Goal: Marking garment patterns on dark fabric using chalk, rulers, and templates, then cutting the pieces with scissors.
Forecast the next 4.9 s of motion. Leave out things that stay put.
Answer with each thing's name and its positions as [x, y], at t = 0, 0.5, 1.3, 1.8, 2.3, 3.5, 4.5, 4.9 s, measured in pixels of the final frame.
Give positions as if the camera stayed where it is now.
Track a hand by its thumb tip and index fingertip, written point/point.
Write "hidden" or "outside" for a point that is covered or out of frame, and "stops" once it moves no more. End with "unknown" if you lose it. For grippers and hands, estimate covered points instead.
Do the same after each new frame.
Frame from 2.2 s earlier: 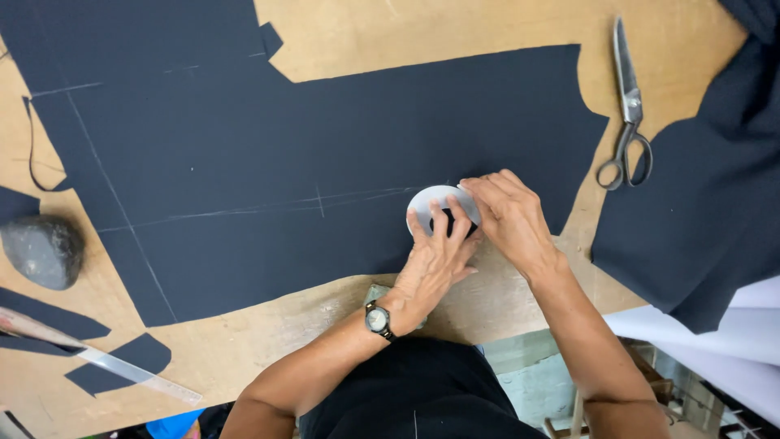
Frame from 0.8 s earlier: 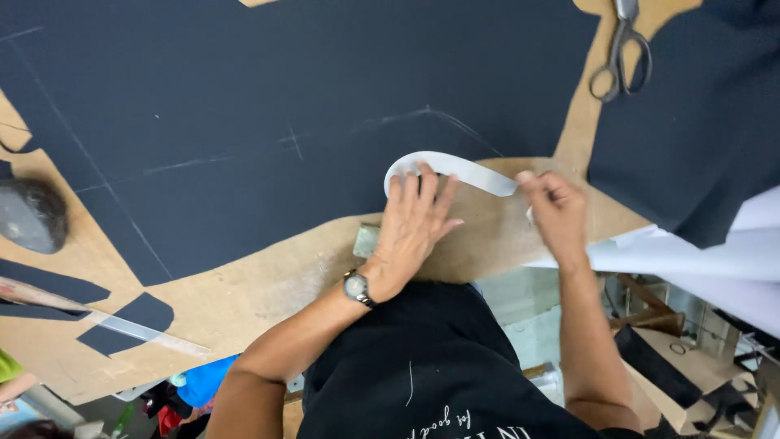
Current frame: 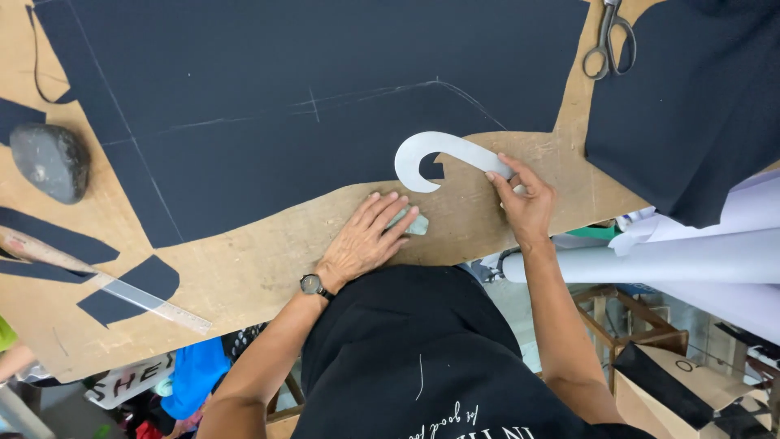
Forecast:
white French curve ruler: [448, 143] [450, 143] [452, 131] [451, 130] [451, 112] [445, 98] stops
white tailor's chalk: [519, 190] [517, 191] [514, 191] [513, 190] [511, 174] [511, 161] stops
left hand: [411, 237]/[420, 212] [407, 236]/[417, 214] [406, 235]/[418, 214] [408, 237]/[417, 214] [450, 175]/[446, 134] [448, 145]/[438, 103] stops
right hand: [490, 174]/[501, 156] [493, 174]/[503, 157] [492, 170]/[504, 156] [492, 169]/[504, 155] [492, 151]/[504, 137] [492, 138]/[501, 124] stops

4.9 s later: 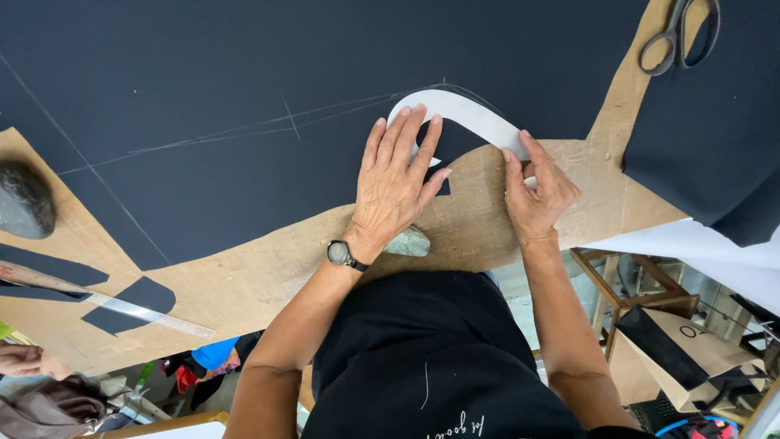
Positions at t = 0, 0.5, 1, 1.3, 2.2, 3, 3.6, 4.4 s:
white French curve ruler: [455, 105] [456, 105] [455, 106] [455, 105] [450, 104] [448, 101] [445, 103] [433, 103]
white tailor's chalk: [530, 183] [530, 183] [528, 183] [529, 183] [509, 112] [493, 112] [463, 101] [418, 90]
right hand: [507, 150]/[522, 133] [507, 152]/[523, 135] [503, 153]/[521, 137] [506, 151]/[523, 136] [504, 109]/[506, 93] [499, 110]/[492, 109] [470, 98]/[460, 102] [433, 75]/[416, 86]

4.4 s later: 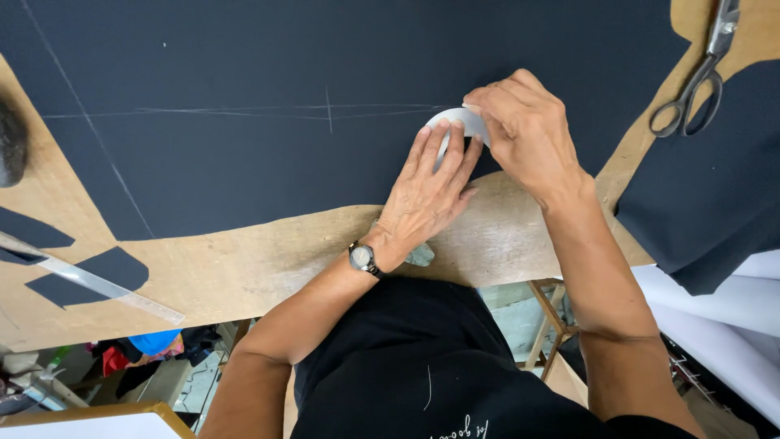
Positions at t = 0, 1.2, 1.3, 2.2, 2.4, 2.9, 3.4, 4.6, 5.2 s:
white French curve ruler: [472, 121] [492, 161] [493, 164] [520, 174] [517, 169] [504, 157] [495, 152] [484, 144] [476, 140]
white tailor's chalk: [470, 107] [514, 285] [529, 282] [720, 92] [730, 4] outside hidden hidden hidden
chalk-marked dark fabric panel: [329, 95] [329, 95] [329, 95] [329, 95] [329, 95] [329, 95] [358, 99] [335, 82] [337, 83]
left hand: [474, 185]/[479, 136] [478, 187]/[476, 144] [482, 185]/[473, 147] [523, 164]/[481, 133] [523, 164]/[481, 134] [519, 158]/[479, 133] [518, 158]/[481, 124] [510, 157]/[478, 123] [509, 159]/[476, 124]
right hand: [488, 96]/[470, 103] [517, 286]/[525, 267] [529, 284]/[535, 271] [721, 96]/[742, 73] [737, 12]/outside outside [622, 80]/[597, 58] [579, 58]/[577, 45] [572, 71]/[578, 61]

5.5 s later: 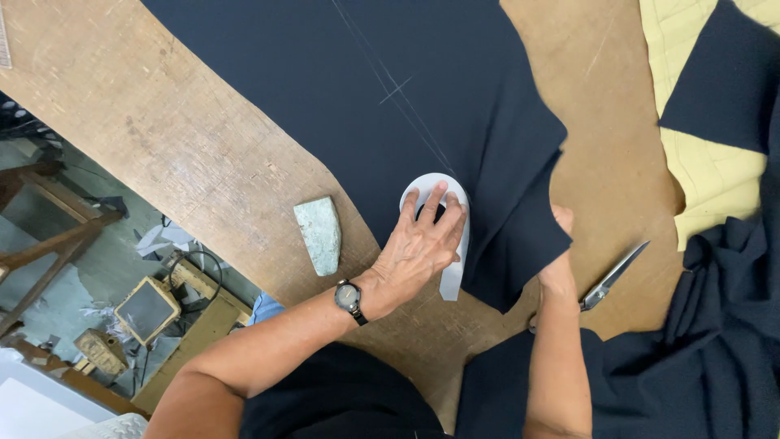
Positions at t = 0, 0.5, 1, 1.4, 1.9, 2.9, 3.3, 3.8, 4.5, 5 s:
white French curve ruler: [464, 212] [462, 209] [452, 207] [454, 210] [452, 292] [434, 330] stops
white tailor's chalk: hidden hidden hidden [533, 240] [524, 323] [543, 324] [543, 295] [531, 290] stops
chalk-marked dark fabric panel: [397, 98] [398, 100] [393, 102] [397, 113] [417, 156] [415, 155] [386, 119] [370, 121] [359, 118] [358, 116]
left hand: [454, 257]/[462, 211] [453, 256]/[459, 212] [452, 255]/[453, 221] [453, 258]/[457, 220] [441, 306]/[447, 276] [503, 314]/[529, 263] [380, 134]/[392, 111] [325, 90]/[332, 97] [293, 74]/[283, 82] [290, 68]/[287, 77]
right hand: [517, 226]/[530, 223] [509, 214]/[525, 215] [491, 193]/[501, 198] [525, 242]/[526, 235] [537, 287]/[541, 279] [553, 275]/[553, 284] [540, 265]/[539, 274] [531, 261]/[531, 270] stops

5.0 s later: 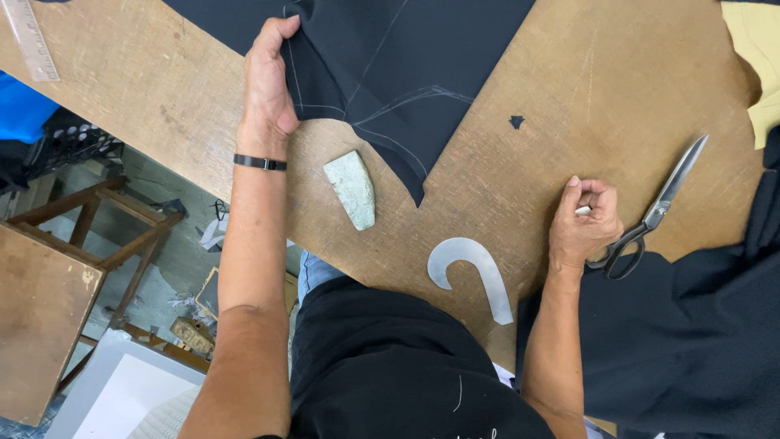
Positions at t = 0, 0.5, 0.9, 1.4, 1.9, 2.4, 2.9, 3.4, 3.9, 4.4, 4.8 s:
white tailor's chalk: [583, 211] [584, 211] [583, 210] [526, 191] [467, 154] [474, 153] [512, 193] [546, 229] [578, 262] [590, 246] [352, 143]
chalk-marked dark fabric panel: [372, 63] [380, 65] [381, 65] [387, 59] [390, 57] [393, 50] [424, 46] [421, 46] [441, 53] [425, 28] outside
left hand: [294, 19]/[294, 29] [307, 9]/[310, 12] [317, 16]/[320, 21] [310, 18]/[297, 31] [331, 23]/[299, 36] [406, 80]/[404, 60] [541, 211]/[542, 200] [545, 187]/[560, 160] [548, 288]/[560, 276] [452, 275]/[468, 256] [279, 131]/[285, 96]
right hand: [579, 178]/[580, 191] [581, 178]/[580, 191] [581, 178]/[580, 191] [512, 162]/[512, 149] [473, 140]/[449, 99] [476, 145]/[453, 102] [496, 141]/[500, 119] [571, 178]/[566, 181] [610, 219]/[585, 239] [604, 196]/[613, 230] [338, 51]/[336, 47]

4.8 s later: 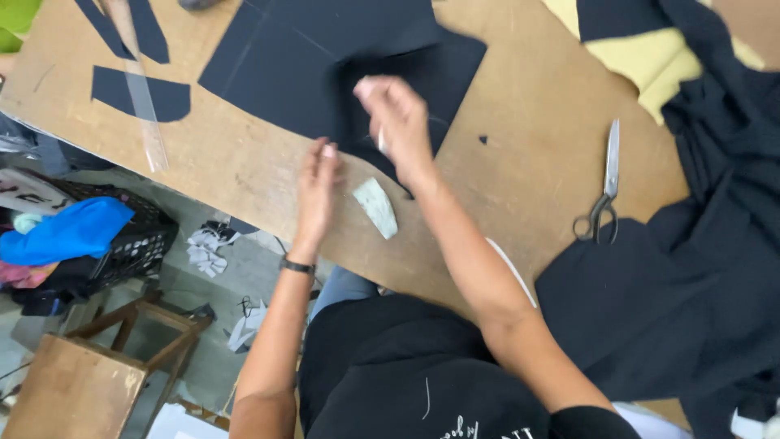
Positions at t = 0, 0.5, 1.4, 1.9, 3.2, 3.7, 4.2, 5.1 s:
white tailor's chalk: [381, 141] [446, 150] [385, 83] [391, 75] [362, 91] [405, 77] [532, 187] [526, 191]
left hand: [332, 149]/[330, 135] [322, 101]/[306, 76] [376, 125]/[368, 91] [377, 123]/[368, 89] [376, 123]/[362, 84] [375, 124]/[363, 87] [388, 113]/[381, 104] [321, 93]/[275, 75]
right hand: [369, 85]/[365, 86] [438, 154]/[446, 133] [386, 89]/[381, 88] [394, 82]/[387, 82] [366, 96]/[359, 95] [411, 86]/[403, 80] [530, 185]/[544, 171] [508, 273]/[520, 264]

